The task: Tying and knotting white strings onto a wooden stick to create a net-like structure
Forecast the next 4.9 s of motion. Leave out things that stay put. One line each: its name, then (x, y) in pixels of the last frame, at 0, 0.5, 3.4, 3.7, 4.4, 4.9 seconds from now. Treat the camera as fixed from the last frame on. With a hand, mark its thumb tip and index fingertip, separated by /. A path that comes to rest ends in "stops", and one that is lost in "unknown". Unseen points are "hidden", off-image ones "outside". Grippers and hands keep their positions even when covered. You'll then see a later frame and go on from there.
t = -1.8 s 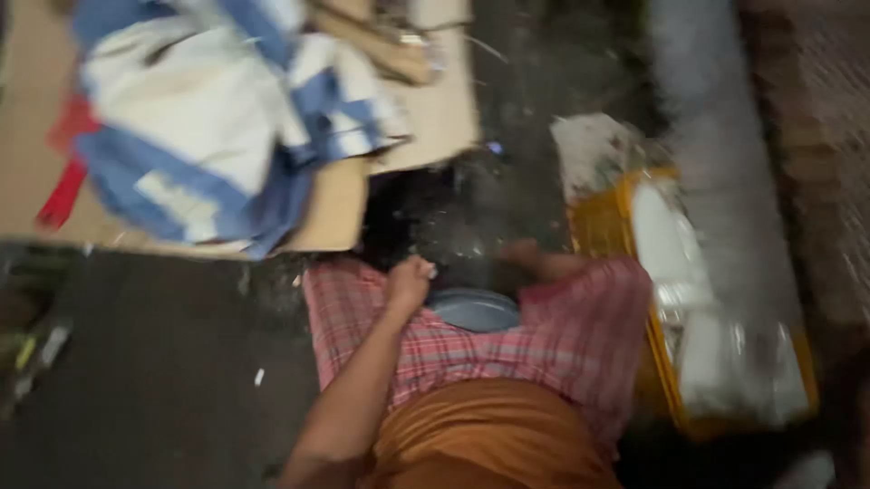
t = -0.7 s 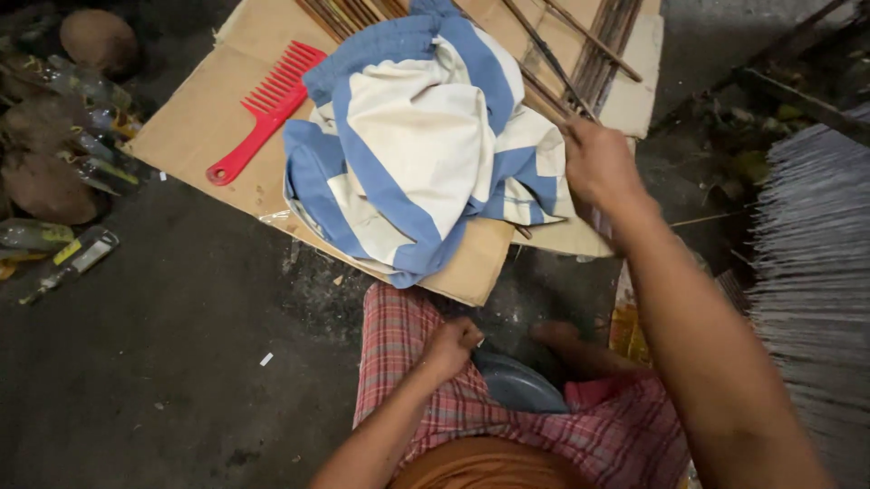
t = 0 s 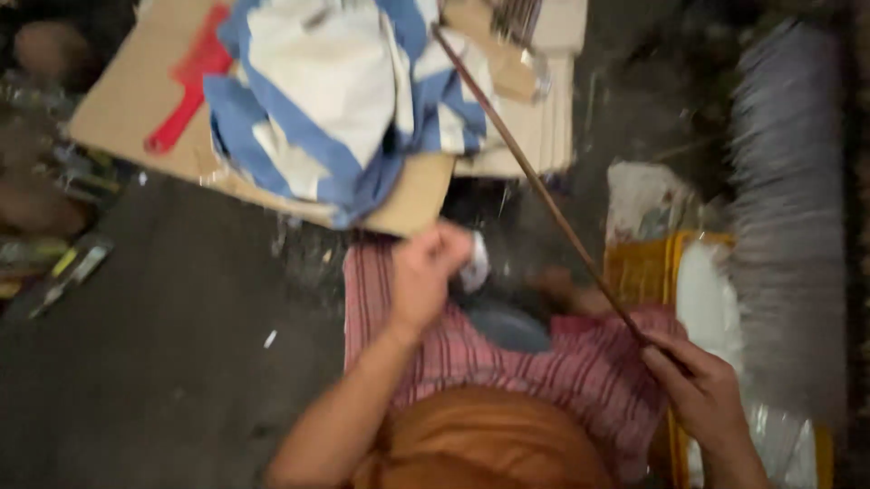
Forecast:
long dark wooden stick: (541, 190) (568, 309) hidden hidden (771, 232) (755, 236)
stick loaded with a thick white string fringe: hidden hidden hidden (725, 255) (622, 284) (622, 299)
small bunch of white strings: (474, 261) (479, 221) hidden hidden (749, 344) (734, 347)
left hand: (467, 245)/(465, 254) (466, 207)/(463, 217) unknown
right hand: (649, 353)/(645, 333) (678, 439)/(675, 416) unknown

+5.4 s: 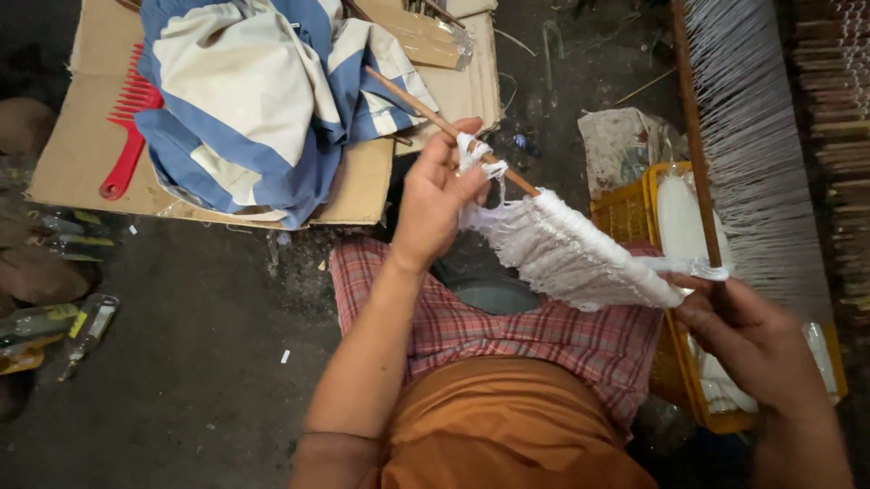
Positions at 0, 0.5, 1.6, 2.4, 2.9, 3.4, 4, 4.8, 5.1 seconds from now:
long dark wooden stick: (696, 149) (751, 175) (561, 269) (566, 259) (585, 162) hidden hidden outside (775, 182)
stick loaded with a thick white string fringe: (568, 244) (587, 280) (556, 356) (558, 349) (611, 333) outside outside outside outside
small bunch of white strings: (693, 269) (736, 342) (661, 380) (659, 371) (708, 345) outside outside (863, 328) (620, 185)
left hand: (488, 171)/(478, 124) (432, 132)/(407, 101) (422, 109)/(431, 124) (418, 118)/(432, 114) (698, 368)/(735, 344) (606, 309)/(599, 310) (569, 293)/(573, 290) (722, 309)/(733, 283) (619, 247)/(616, 236)
right hand: (683, 311)/(674, 280) (712, 378)/(710, 341) (668, 412)/(639, 389) (667, 403)/(637, 384) (708, 376)/(710, 391) outside outside (777, 301)/(758, 293) (651, 219)/(634, 214)

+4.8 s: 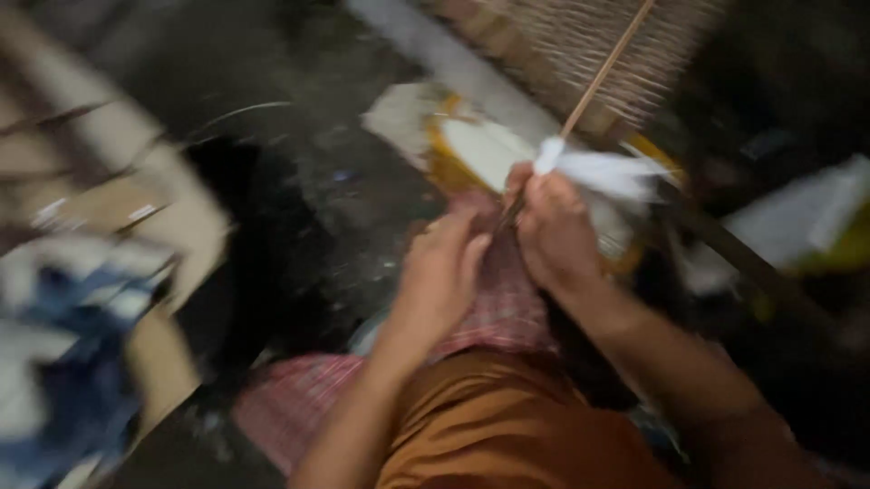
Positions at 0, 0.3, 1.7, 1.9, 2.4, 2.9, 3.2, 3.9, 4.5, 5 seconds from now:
long dark wooden stick: (589, 95) (438, 123) (277, 293) (280, 290) (292, 275) stops
small bunch of white strings: (587, 167) (353, 204) (303, 275) (305, 277) (312, 281) (309, 282) (303, 283) (299, 286) stops
left hand: (487, 238)/(482, 210) (385, 253)/(384, 242) (274, 298)/(271, 314) (278, 282)/(261, 319) (287, 276)/(271, 318) (286, 278)/(273, 320) (287, 279)/(273, 321) (302, 281)/(277, 320) (290, 284)/(280, 322) (286, 287)/(276, 322)
right hand: (529, 192)/(518, 194) (395, 210)/(386, 213) (328, 267)/(319, 253) (329, 261)/(320, 255) (338, 239)/(337, 239) (326, 246)/(328, 251) (324, 271)/(322, 265) (335, 240)/(333, 244) (327, 257)/(329, 261) (331, 254)/(332, 253)

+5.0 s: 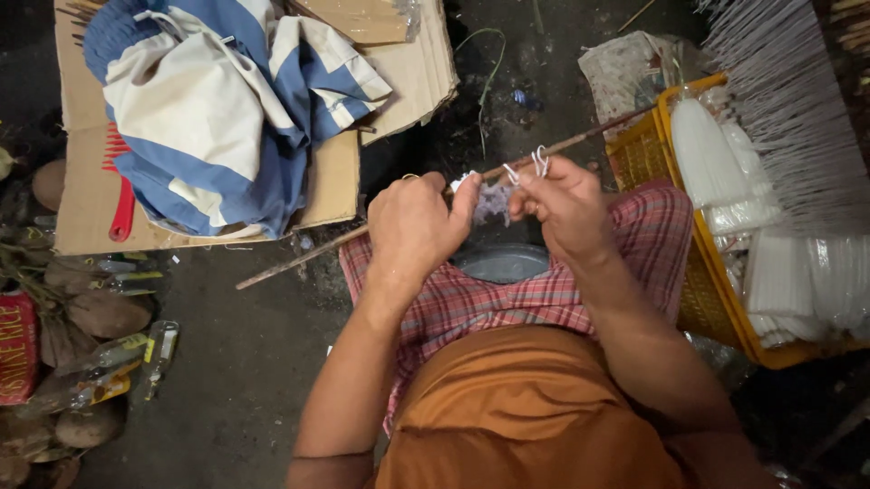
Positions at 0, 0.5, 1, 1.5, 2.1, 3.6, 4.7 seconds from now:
long dark wooden stick: (478, 179) (477, 183) (479, 183) (468, 184) (464, 189) (414, 147) (452, 189)
small bunch of white strings: (478, 193) (464, 192) (461, 193) (460, 192) (455, 194) (413, 165) (466, 197)
left hand: (476, 181)/(440, 206) (489, 186)/(440, 209) (488, 183)/(439, 212) (481, 184)/(432, 210) (485, 186)/(433, 212) (429, 143)/(394, 178) (471, 185)/(438, 205)
right hand: (521, 173)/(520, 172) (497, 193)/(496, 187) (504, 189)/(504, 190) (525, 171)/(524, 174) (549, 179)/(537, 183) (534, 183)/(534, 196) (496, 156)/(487, 165)

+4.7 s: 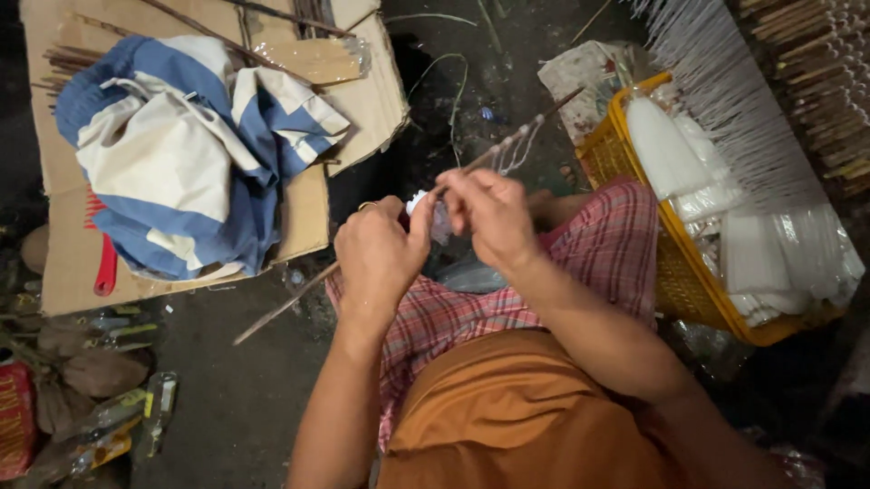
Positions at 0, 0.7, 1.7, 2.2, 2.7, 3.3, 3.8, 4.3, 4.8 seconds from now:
long dark wooden stick: (415, 208) (444, 179) (446, 185) stops
left hand: (429, 201)/(403, 224) (421, 203)/(389, 236) (426, 205)/(392, 229) (427, 205)/(391, 230) (427, 206)/(392, 230) (419, 206)/(392, 226) (415, 207)/(388, 234) (424, 208)/(396, 237) (420, 205)/(391, 228)
right hand: (452, 172)/(445, 182) (448, 200)/(442, 195) (456, 197)/(455, 199) (456, 198)/(456, 189) (452, 198)/(459, 196) (463, 196)/(460, 189) (498, 167)/(488, 169) (515, 181)/(509, 192) (546, 162)/(540, 169)

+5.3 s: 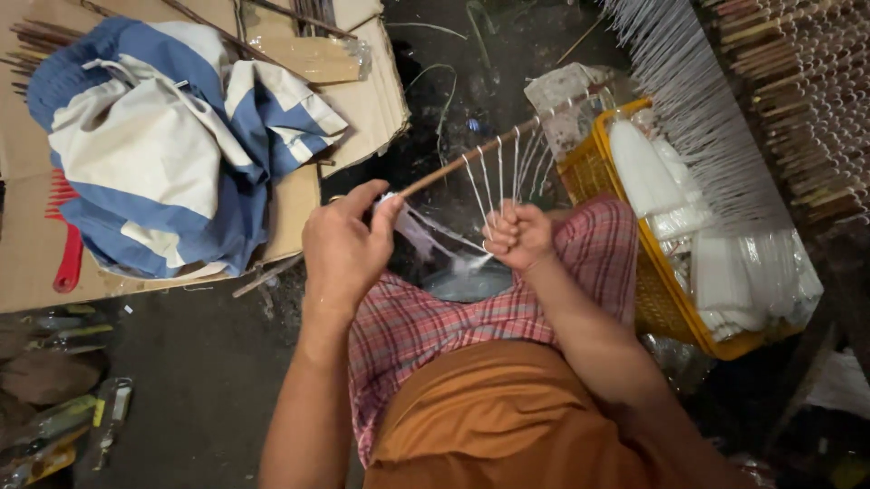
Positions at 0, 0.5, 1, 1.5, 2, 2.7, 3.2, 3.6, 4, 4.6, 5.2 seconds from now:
long dark wooden stick: (430, 179) (427, 146) (456, 166) (489, 155) stops
small bunch of white strings: (408, 224) (406, 194) (423, 224) (414, 211) (409, 226) (419, 223) (416, 222) (414, 228) (417, 225) (417, 222) (411, 229)
left hand: (397, 200)/(385, 186) (392, 173)/(397, 167) (419, 193)/(417, 192) (406, 209)/(375, 237) (408, 211)/(386, 238) (406, 211)/(382, 238) (405, 211)/(383, 237) (410, 212)/(384, 240) stops
right hand: (520, 210)/(516, 221) (497, 202)/(492, 208) (435, 173)/(432, 180) (423, 208)/(420, 187) (447, 191)/(448, 180) (462, 184)/(456, 181) (440, 201)/(437, 203) (429, 225)/(432, 212) (440, 203)/(437, 200) (440, 206)/(438, 204) (432, 224)/(433, 210)

